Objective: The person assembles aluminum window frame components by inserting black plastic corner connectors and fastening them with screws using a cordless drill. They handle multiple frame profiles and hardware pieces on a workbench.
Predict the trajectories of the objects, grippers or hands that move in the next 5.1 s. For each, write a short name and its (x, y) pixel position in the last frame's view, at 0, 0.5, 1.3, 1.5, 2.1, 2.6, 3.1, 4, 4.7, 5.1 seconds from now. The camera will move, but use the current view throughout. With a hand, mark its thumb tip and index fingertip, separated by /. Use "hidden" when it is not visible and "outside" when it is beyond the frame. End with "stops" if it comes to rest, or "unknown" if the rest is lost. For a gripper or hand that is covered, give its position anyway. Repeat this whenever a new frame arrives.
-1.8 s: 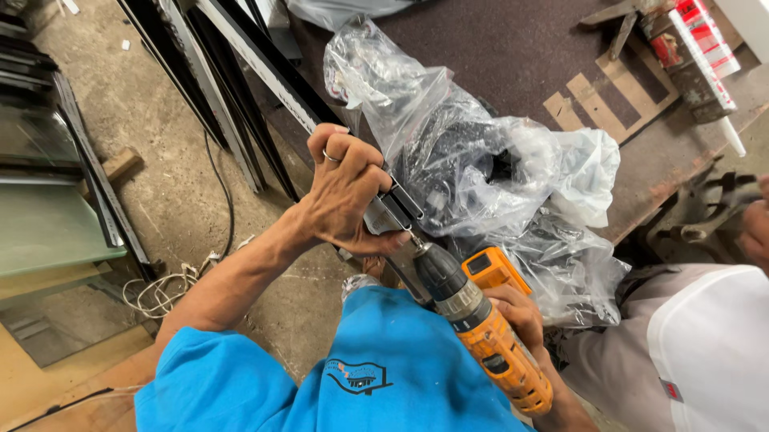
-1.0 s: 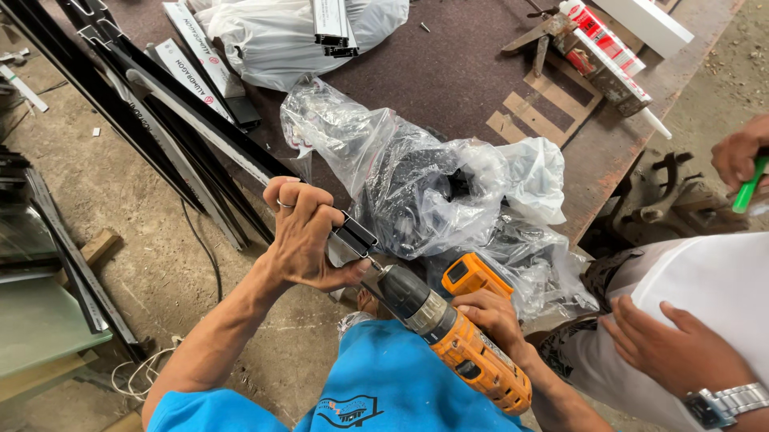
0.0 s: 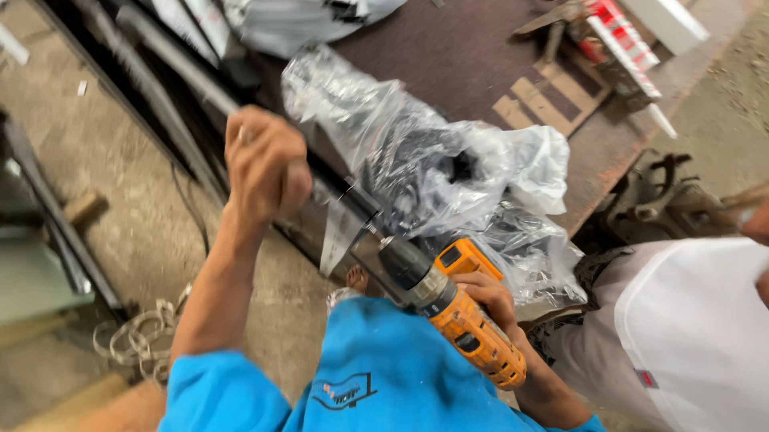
black aluminum window frame: (246, 120) (258, 111) (261, 113) (262, 116) (263, 115) (243, 113) (262, 116) (260, 118) (258, 115) (247, 112)
left hand: (310, 158)/(300, 156) (322, 128)/(309, 158) (318, 137)/(304, 167) (317, 136)/(304, 168) (319, 137)/(302, 167) (307, 140)/(297, 173) (319, 138)/(305, 167) (320, 138)/(302, 166) stops
right hand: (449, 317)/(465, 289) (451, 306)/(465, 282) (446, 302)/(462, 278) (450, 296)/(462, 277) (455, 291)/(462, 279) (454, 292)/(455, 283) (458, 283)/(455, 274) (460, 290)/(464, 279) (459, 292)/(462, 276) (464, 296)/(464, 278)

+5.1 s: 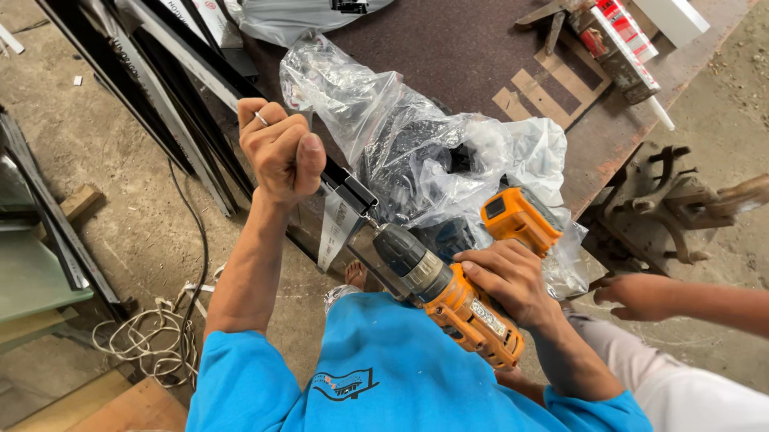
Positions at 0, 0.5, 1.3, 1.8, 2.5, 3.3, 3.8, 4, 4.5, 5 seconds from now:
orange cordless drill: (466, 294) (612, 279) (524, 35) (517, 55) stops
black aluminum window frame: (246, 102) (260, 119) (267, 105) (267, 105) (260, 103) (101, 327) (45, 406) (78, 364) (77, 289) (226, 184)
black plastic corner connector: hidden hidden (288, 178) (238, 166) (89, 281) outside outside outside (219, 349) (261, 295)
left hand: (317, 128)/(300, 158) (293, 134)/(282, 137) (296, 177)/(276, 155) (208, 177)/(220, 146) outside outside outside outside (286, 325)/(237, 331) (289, 305)/(247, 262)
right hand: (466, 284)/(466, 265) (595, 279)/(615, 248) (507, 0)/outside (519, 77)/(578, 22) (371, 243)/(390, 190) (337, 218)/(328, 208) (57, 127)/(29, 148) outside (278, 276)/(206, 250) (323, 270)/(323, 230)

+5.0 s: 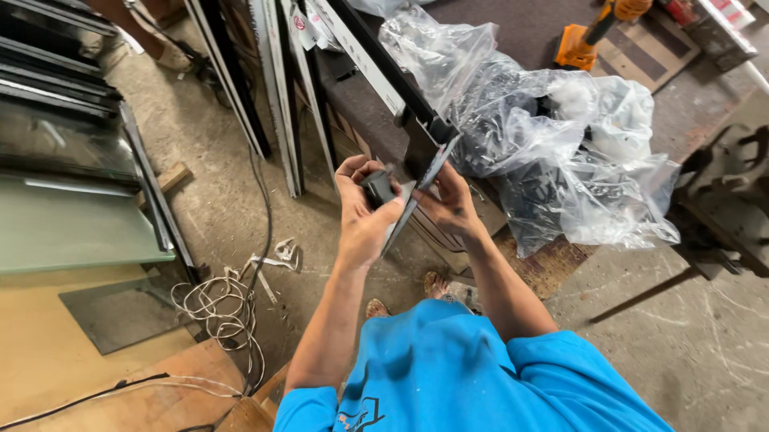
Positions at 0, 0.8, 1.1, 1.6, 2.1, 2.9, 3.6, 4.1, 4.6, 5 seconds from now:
black aluminum window frame: (379, 66) (392, 32) (392, 32) (400, 34) (394, 34) (395, 41) (413, 78) (381, 31) (388, 43) (381, 29)
black plastic corner connector: (377, 187) (398, 171) (396, 132) (472, 90) (472, 97) (452, 99) (448, 128) (458, 107) stops
small silver screw: hidden hidden hidden hidden hidden hidden hidden hidden (478, 155) (468, 135)
left hand: (400, 198)/(369, 157) (414, 172)/(391, 151) (413, 144)/(385, 110) (464, 91)/(495, 59) (463, 106)/(499, 82) (459, 123)/(463, 111) (441, 150)/(448, 117) (460, 132)/(466, 104) (455, 135)/(462, 107) (453, 129)/(462, 100)
right hand: (415, 195)/(420, 156) (468, 201)/(479, 166) (475, 206)/(478, 179) (485, 221)/(483, 200) (483, 216)/(481, 197) (477, 221)/(474, 203) (485, 218)/(482, 203) (469, 194)/(464, 183) (483, 167)/(492, 155) (462, 147)/(473, 134)

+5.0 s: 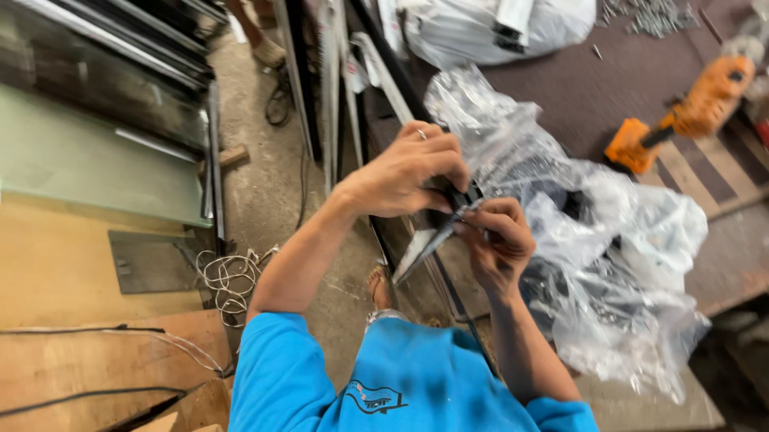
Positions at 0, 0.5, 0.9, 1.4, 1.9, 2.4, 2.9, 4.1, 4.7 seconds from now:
orange cordless drill: (691, 110) (691, 110) (698, 105) (746, 103) (611, 376) (543, 374) (542, 369) (493, 357) (525, 366)
black aluminum window frame: (402, 102) (403, 102) (409, 102) (398, 91) (408, 112) (412, 121) (415, 122) (407, 110) (415, 119)
right hand: (456, 227)/(468, 220) (492, 234)/(505, 217) (633, 135)/(738, 90) (705, 91)/outside (591, 375)/(602, 352) (517, 370)/(559, 367) (512, 364)/(552, 359) (483, 353)/(495, 335) (492, 363)/(533, 357)

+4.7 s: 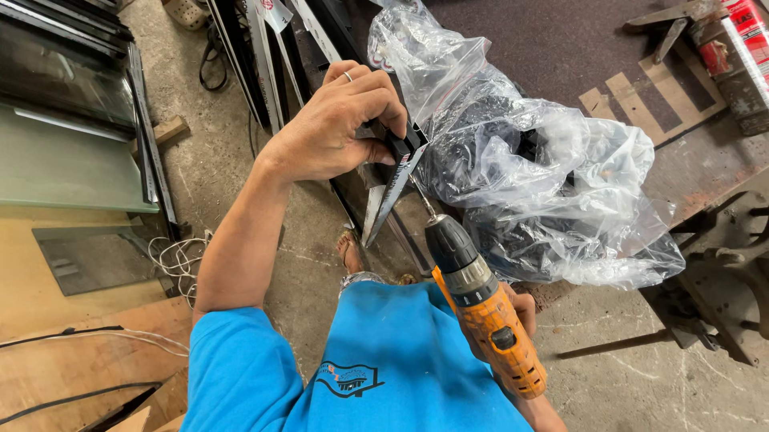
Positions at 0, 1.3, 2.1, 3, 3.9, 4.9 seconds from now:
orange cordless drill: (485, 310) (481, 305) (494, 302) (493, 316) (500, 316) (490, 300)
black plastic corner connector: (398, 144) (399, 144) (400, 143) (408, 154) (412, 155) (411, 159)
small silver screw: (413, 180) (415, 176) (414, 171) (425, 195) (430, 204) (426, 199)
left hand: (396, 161)/(397, 137) (397, 160)/(398, 138) (394, 159)/(400, 136) (380, 102)/(385, 87) (383, 110)/(393, 101) (381, 115)/(386, 99)
right hand: (456, 311)/(495, 299) (465, 306)/(499, 295) (471, 310)/(505, 291) (510, 293)/(490, 286) (509, 291)/(490, 289) (481, 300)/(505, 271)

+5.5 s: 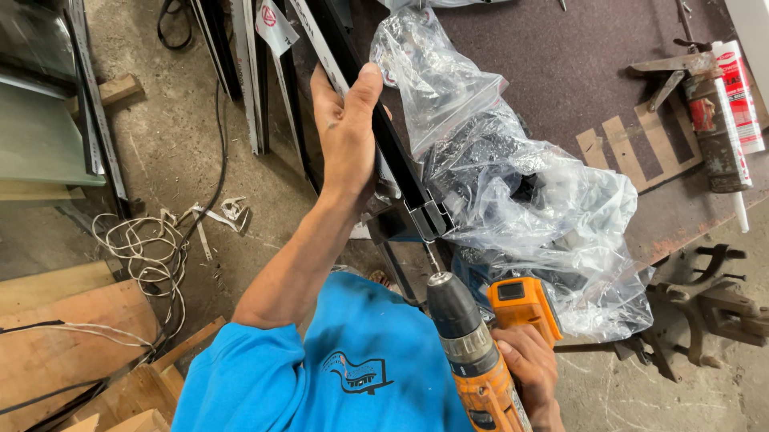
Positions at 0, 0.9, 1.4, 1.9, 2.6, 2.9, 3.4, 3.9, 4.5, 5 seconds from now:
orange cordless drill: (485, 366) (487, 354) (500, 362) (495, 353) (492, 349) (491, 351) (490, 348) stops
black aluminum window frame: (358, 108) (351, 111) (354, 110) (356, 111) (360, 105) (359, 104) (358, 101) (357, 95) stops
black plastic corner connector: (424, 223) (417, 245) (425, 241) (425, 239) (425, 231) (427, 229) (425, 224) (426, 221) (424, 216) (425, 213)
left hand: (368, 71)/(358, 52) (366, 84)/(349, 61) (372, 90)/(352, 66) (372, 86)/(354, 69) (372, 80)/(359, 72) (372, 75)/(360, 67) (371, 72)/(352, 49) (372, 75)/(358, 54) (370, 70)/(353, 47) (372, 71)/(355, 46)
right hand: (485, 357)/(503, 344) (505, 356)/(502, 345) (519, 361)/(510, 355) (504, 360)/(513, 344) (500, 346)/(503, 334) (501, 344)/(505, 332) (503, 342)/(510, 331) (505, 345)/(508, 330) (506, 345)/(513, 328) (507, 344)/(513, 326)

